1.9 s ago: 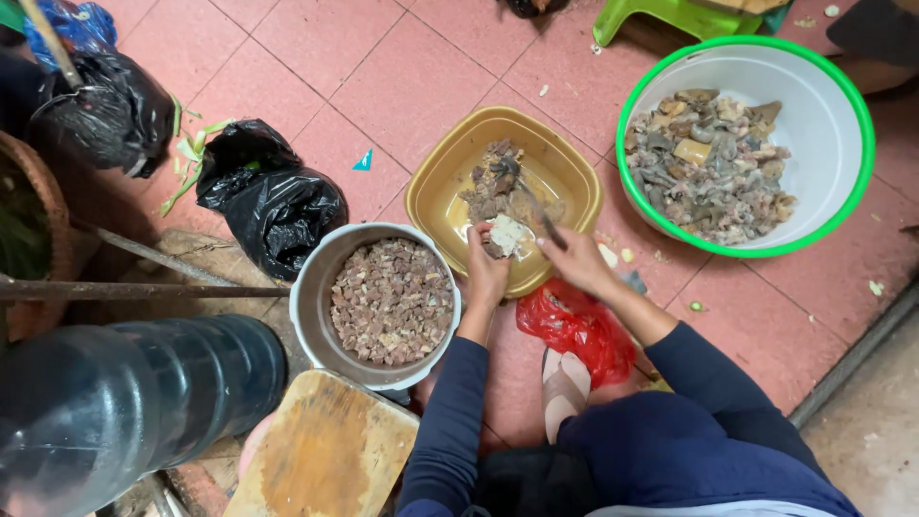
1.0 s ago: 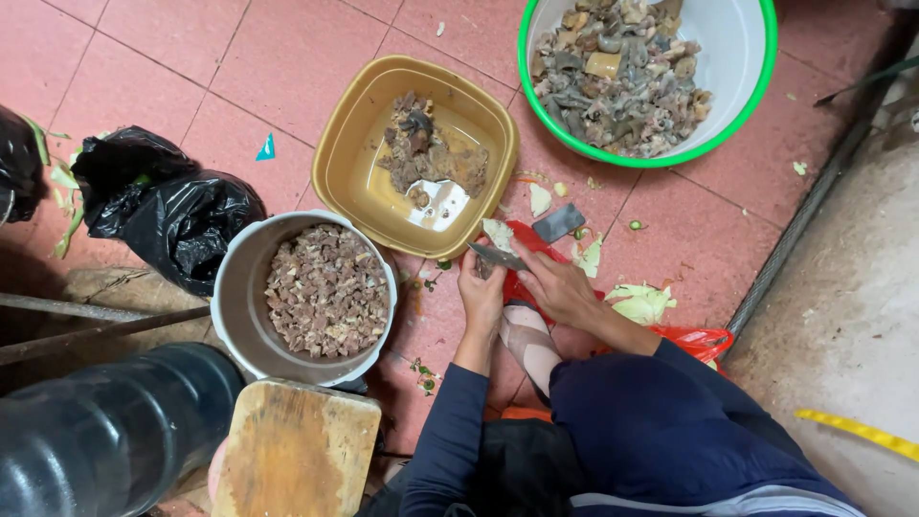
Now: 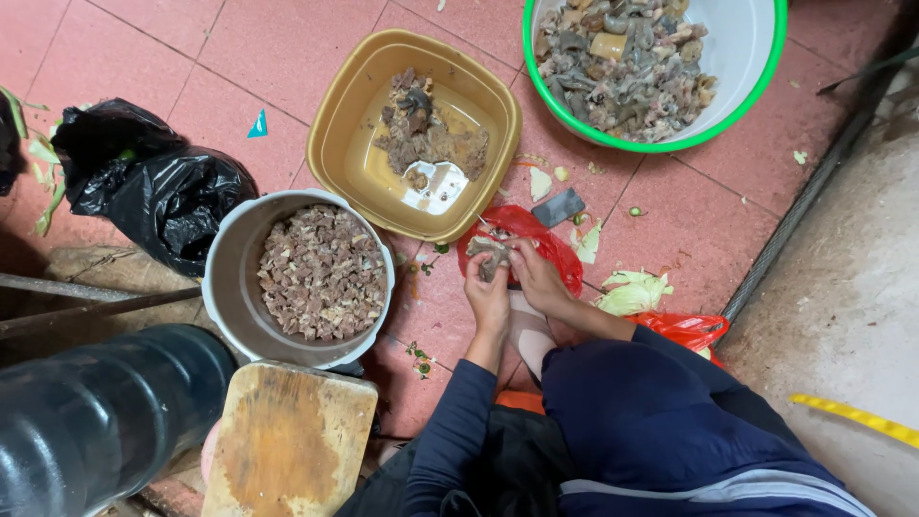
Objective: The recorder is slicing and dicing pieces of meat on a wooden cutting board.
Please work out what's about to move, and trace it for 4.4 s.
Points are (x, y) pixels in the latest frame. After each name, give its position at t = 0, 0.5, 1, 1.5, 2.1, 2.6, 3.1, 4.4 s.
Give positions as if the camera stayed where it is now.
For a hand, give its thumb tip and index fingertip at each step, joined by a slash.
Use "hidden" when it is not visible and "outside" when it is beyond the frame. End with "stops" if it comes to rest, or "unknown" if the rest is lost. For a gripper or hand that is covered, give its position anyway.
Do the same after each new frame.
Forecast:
small kitchen knife: (500, 243) (520, 221) (510, 236) (492, 266) (485, 271) (483, 259) (498, 264) (507, 257)
pale fatty piece of meat: (488, 256) (497, 254) (498, 260) (487, 252) (487, 254) (496, 254) (480, 266) (502, 275)
left hand: (507, 264)/(492, 252) (504, 277)/(493, 260) (511, 266)/(482, 230) (508, 263)/(483, 232) (495, 257)/(480, 233) (502, 269)/(491, 240) (463, 260)/(465, 233) (470, 258)/(479, 244)
right hand: (515, 256)/(504, 247) (528, 247)/(520, 243) (531, 257)/(515, 234) (519, 278)/(503, 249) (518, 285)/(502, 253) (508, 273)/(505, 254) (523, 275)/(521, 264) (537, 281)/(519, 253)

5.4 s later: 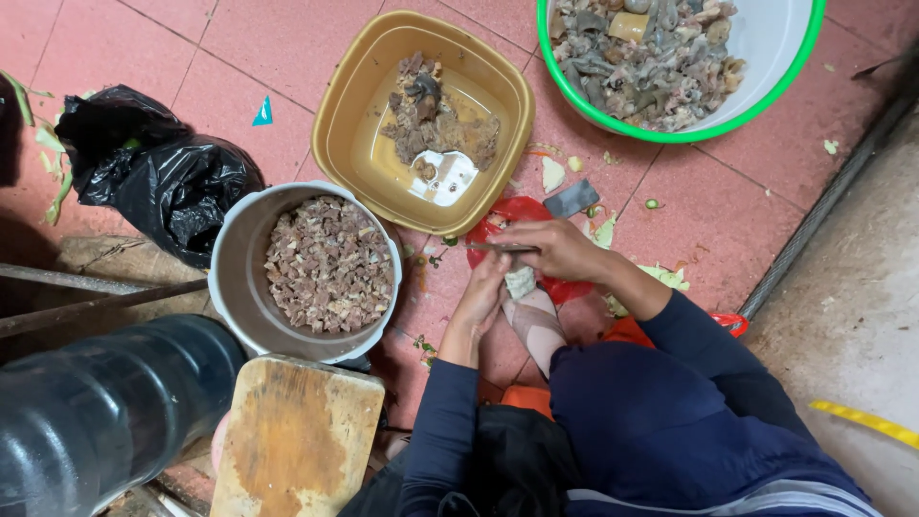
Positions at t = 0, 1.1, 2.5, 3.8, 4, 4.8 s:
small kitchen knife: (505, 248) (477, 228) (303, 367) (293, 364) (323, 355) (419, 208)
pale fatty piece of meat: (520, 280) (447, 243) hidden hidden (295, 367) (417, 216)
left hand: (502, 251)/(513, 237) (480, 255)/(465, 240) (295, 364)/(283, 367) (307, 357)/(288, 363) (300, 362)/(284, 369) (384, 212)/(392, 198)
right hand: (516, 252)/(493, 235) (493, 240)/(471, 214) (346, 369)/(304, 362) (334, 367)/(297, 357) (368, 359)/(336, 346) (462, 220)/(436, 199)

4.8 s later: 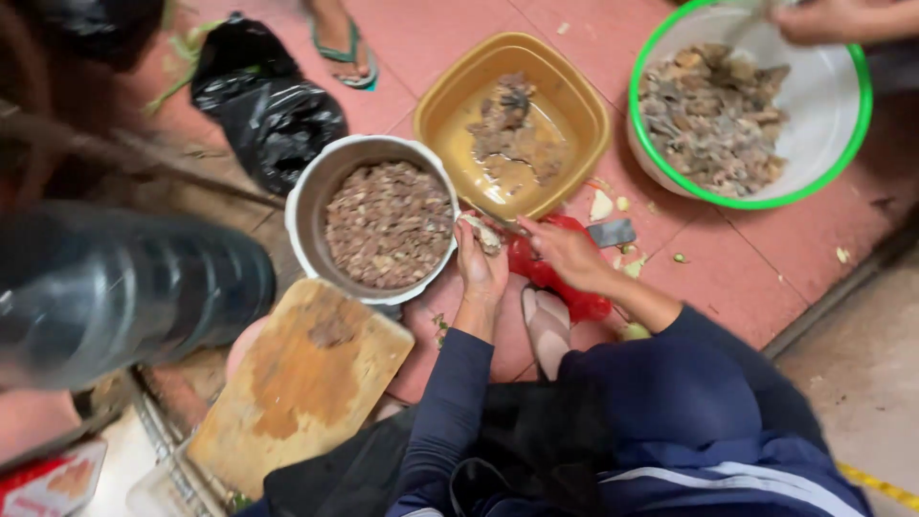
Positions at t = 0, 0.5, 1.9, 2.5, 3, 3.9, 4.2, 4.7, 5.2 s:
small kitchen knife: (500, 221) (526, 228) (546, 240) (544, 257) (568, 233) (556, 245) (563, 238) (558, 248) (560, 249)
pale fatty piece of meat: (484, 234) (514, 228) (541, 251) (543, 258) (540, 268) (544, 269) (543, 265) (542, 267) (546, 259)
left hand: (457, 222)/(467, 213) (478, 221)/(500, 208) (514, 226)/(534, 223) (512, 238)/(546, 229) (523, 235)/(549, 241) (525, 247)/(535, 245) (550, 269)/(541, 245) (550, 268)/(544, 250) (534, 240)/(535, 232)
right hand: (535, 242)/(516, 218) (545, 247)/(534, 223) (563, 257)/(550, 236) (560, 271)/(548, 243) (579, 256)/(569, 230) (571, 262)/(558, 243) (580, 258)/(571, 237) (579, 258)/(565, 238) (578, 267)/(574, 236)

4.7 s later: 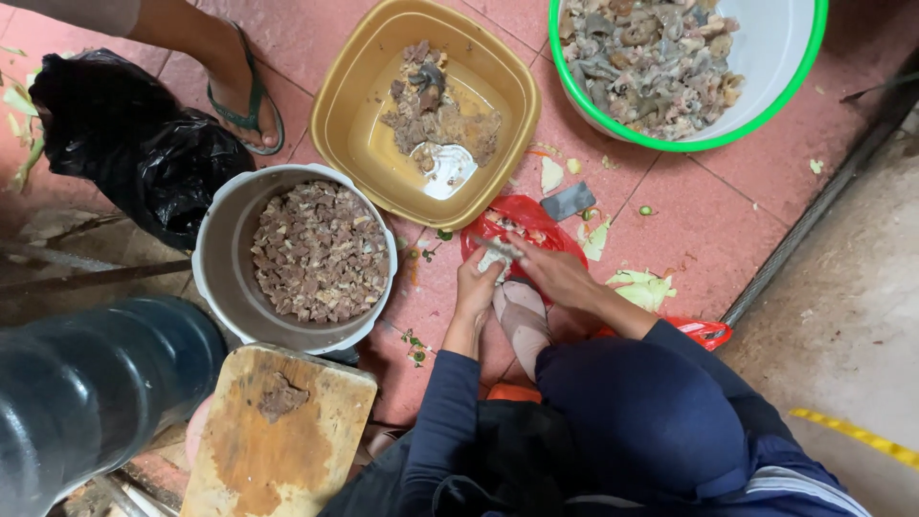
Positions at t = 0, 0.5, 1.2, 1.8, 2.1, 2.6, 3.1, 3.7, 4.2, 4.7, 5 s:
small kitchen knife: (500, 248) (504, 247) (491, 245) (508, 229) (523, 221) (491, 258) (489, 254) (517, 235) (508, 241) (506, 232) (497, 253)
pale fatty piece of meat: (494, 260) (494, 255) (496, 263) (496, 261) (493, 251) (484, 250) (484, 256) (488, 257) (497, 256) (514, 264) (502, 257)
left hand: (502, 260)/(493, 239) (475, 239)/(476, 226) (463, 241)/(481, 238) (471, 237)/(495, 241) (470, 238)/(481, 225) (451, 254)/(477, 240) (449, 240)/(482, 243) (463, 241)/(485, 236) (513, 273)/(485, 225) (524, 278)/(512, 238) (507, 261)/(505, 245)
right hand: (524, 256)/(505, 234) (526, 263)/(516, 228) (515, 264)/(499, 242) (533, 253)/(518, 229) (541, 246)/(537, 231) (515, 275)/(513, 264) (513, 273)/(524, 269) (533, 254)/(538, 254) (535, 261)/(511, 233) (532, 247)/(515, 227) (526, 265)/(508, 237)

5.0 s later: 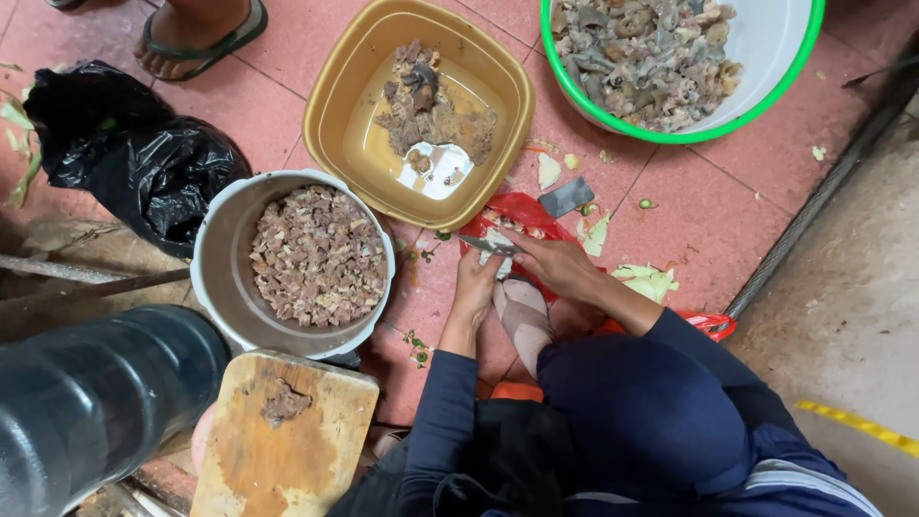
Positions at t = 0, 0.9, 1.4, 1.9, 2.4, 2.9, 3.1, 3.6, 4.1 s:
small kitchen knife: (491, 247) (531, 232) (533, 239) (504, 225) (492, 236) (515, 226) (552, 206) (511, 202) (472, 126)
pale fatty piece of meat: (497, 251) (499, 246) (524, 252) (499, 238) (503, 233) (504, 246) (475, 246) (213, 399) hidden
left hand: (502, 255)/(499, 240) (483, 243)/(490, 219) (521, 260)/(511, 229) (503, 254)/(484, 236) (510, 259)/(492, 240) (504, 265)/(487, 238) (481, 269)/(468, 245) (254, 399)/(233, 392) (275, 443)/(252, 451)
right hand: (520, 259)/(502, 232) (538, 237)/(536, 237) (524, 265)/(522, 244) (532, 243)/(520, 210) (516, 256)/(499, 233) (538, 241)/(522, 211) (547, 230)/(550, 196) (525, 214)/(526, 201) (518, 137)/(523, 128)

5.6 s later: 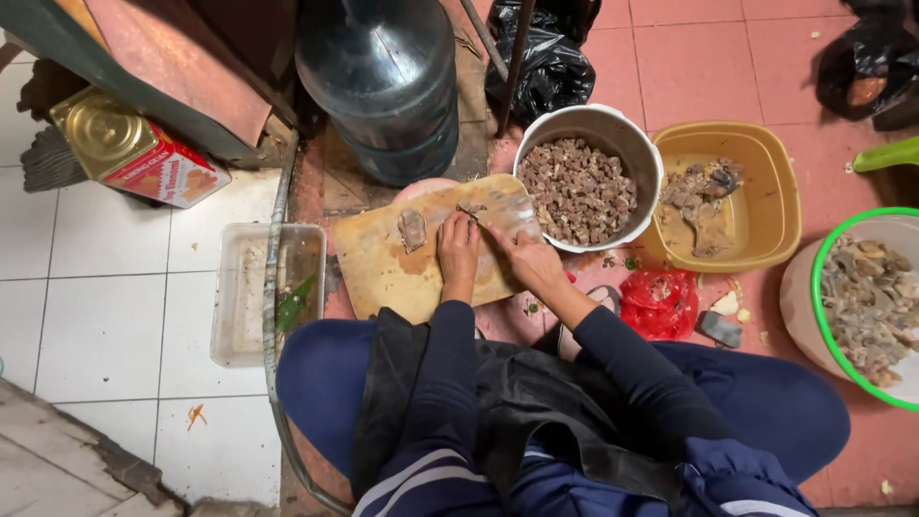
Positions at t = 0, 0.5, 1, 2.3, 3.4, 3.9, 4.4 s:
small kitchen knife: (481, 221) (507, 232) (500, 224) (544, 200) (498, 220) (479, 218) (501, 223)
wooden cutting board: (435, 248) (435, 248) (435, 248) (443, 227) stops
left hand: (476, 224)/(470, 214) (468, 222)/(460, 214) (485, 220)/(481, 214) (505, 243)/(469, 215) (473, 224)/(474, 221) (480, 226)/(478, 220) (470, 227)/(470, 219)
right hand: (512, 245)/(489, 221) (535, 261)/(525, 255) (518, 253)/(511, 224) (555, 235)/(548, 202) (523, 246)/(503, 219) (511, 248)/(488, 221) (524, 255)/(511, 233)

